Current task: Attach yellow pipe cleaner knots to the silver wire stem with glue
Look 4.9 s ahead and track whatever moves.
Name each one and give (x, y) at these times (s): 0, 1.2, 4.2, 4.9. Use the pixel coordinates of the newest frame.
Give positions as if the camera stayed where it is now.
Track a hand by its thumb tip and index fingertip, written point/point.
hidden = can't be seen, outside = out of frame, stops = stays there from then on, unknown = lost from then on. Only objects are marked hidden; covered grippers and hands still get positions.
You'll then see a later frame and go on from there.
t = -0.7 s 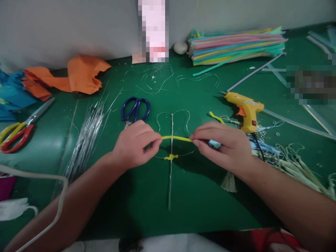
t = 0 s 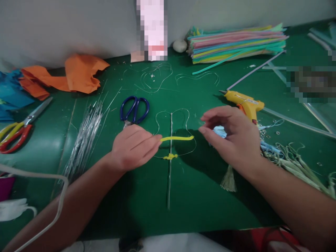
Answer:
short yellow pipe cleaner: (176, 139) (175, 135) (178, 134) (171, 127)
left hand: (159, 139)/(161, 141) (159, 139)/(162, 141) (105, 90)/(98, 83) (160, 129)/(165, 124)
right hand: (204, 126)/(205, 128) (192, 138)/(188, 138) (192, 135)/(188, 137) (253, 90)/(230, 101)

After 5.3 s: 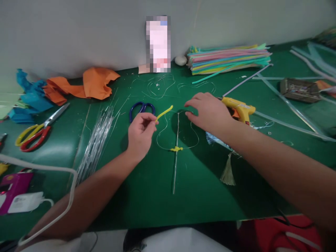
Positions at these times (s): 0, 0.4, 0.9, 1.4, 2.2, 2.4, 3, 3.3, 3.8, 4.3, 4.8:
short yellow pipe cleaner: (163, 113) (160, 112) (162, 114) (156, 115) (173, 123) (174, 124) (174, 124) (174, 124) (174, 126) (171, 127) (175, 122)
silver wire stem with wing loops and yellow knot: (177, 141) (176, 145) (176, 154) (178, 152) (174, 153) (175, 155) (175, 156) (175, 158) (177, 159) (178, 160) (176, 155)
left hand: (155, 122)/(156, 120) (158, 123)/(160, 118) (155, 113)/(157, 112) (150, 114)/(152, 113) (167, 121)/(167, 120) (167, 122)/(168, 121) (167, 122)/(168, 121) (168, 123)/(168, 121) (171, 126)/(168, 123) (171, 127)/(167, 126) (163, 126)/(169, 121)
right hand: (188, 113)/(185, 110) (186, 111)/(185, 114) (181, 118)/(180, 119) (184, 115)/(181, 116) (178, 116)/(177, 117) (176, 119)/(174, 119) (174, 121)/(174, 123) (174, 123)/(173, 126) (174, 124)/(175, 129) (171, 128)/(173, 131) (175, 122)/(176, 126)

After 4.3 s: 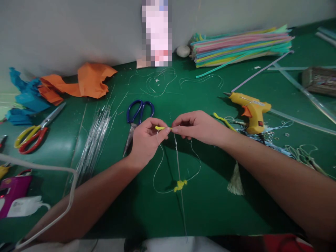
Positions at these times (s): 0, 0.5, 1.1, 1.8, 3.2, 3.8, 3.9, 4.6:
left hand: (171, 129)/(166, 127) (161, 128)/(168, 123) (164, 129)/(166, 126) (169, 130)/(169, 126) (169, 128)/(168, 126) (170, 130)/(171, 130) stops
right hand: (171, 130)/(173, 133) (175, 123)/(177, 127) (174, 126)/(176, 129) (171, 128)/(176, 129) (171, 126)/(173, 132) (172, 128)/(174, 132) stops

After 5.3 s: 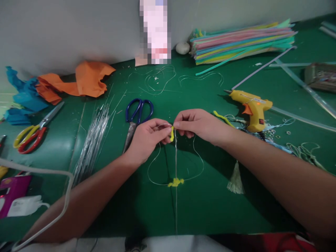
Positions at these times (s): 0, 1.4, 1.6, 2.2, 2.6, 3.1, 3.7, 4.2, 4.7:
left hand: (172, 129)/(170, 128) (172, 128)/(169, 126) (173, 128)/(170, 126) (172, 130)/(168, 130) (169, 127)/(166, 126) (173, 130)/(170, 132) (168, 124)/(167, 127) (164, 124)/(166, 116) (166, 139)/(169, 134)
right hand: (173, 126)/(177, 130) (170, 127)/(175, 131) (169, 129)/(177, 131) (167, 130)/(173, 132) (174, 127)/(177, 129) (172, 129)/(176, 133) (188, 118)/(184, 114) (180, 120)/(178, 122) (178, 123)/(178, 125)

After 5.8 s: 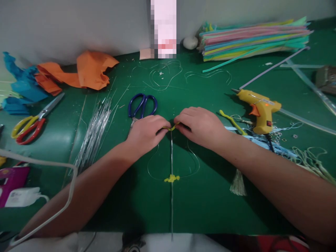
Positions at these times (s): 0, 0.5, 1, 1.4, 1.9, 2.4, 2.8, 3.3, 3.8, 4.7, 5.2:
silver wire stem with wing loops and yellow knot: (172, 164) (173, 164) (173, 163) (171, 162) (187, 162) (183, 167) (183, 168) (182, 165) (182, 165) (180, 165) (178, 165)
left hand: (167, 129)/(169, 129) (167, 126)/(170, 126) (167, 126)/(170, 126) (167, 126)/(171, 124) (169, 124)/(169, 119) (171, 125)/(169, 119) (172, 125)/(170, 119) (173, 127)/(169, 122) (171, 126)/(168, 124) (174, 127)/(172, 126) (175, 127)/(172, 125)
right hand: (178, 125)/(176, 125) (178, 124)/(176, 125) (180, 123)/(173, 117) (181, 122)/(174, 115) (176, 121)/(176, 122) (173, 128)/(175, 129) (172, 135)/(174, 132) (173, 131)/(175, 130) stops

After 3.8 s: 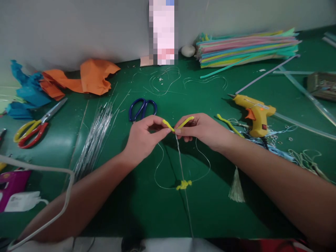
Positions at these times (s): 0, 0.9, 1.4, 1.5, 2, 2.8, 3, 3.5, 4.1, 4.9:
silver wire stem with wing loops and yellow knot: (182, 168) (180, 168) (178, 168) (177, 167) (175, 168) (175, 168) (174, 168) (173, 169) (174, 169) (177, 168)

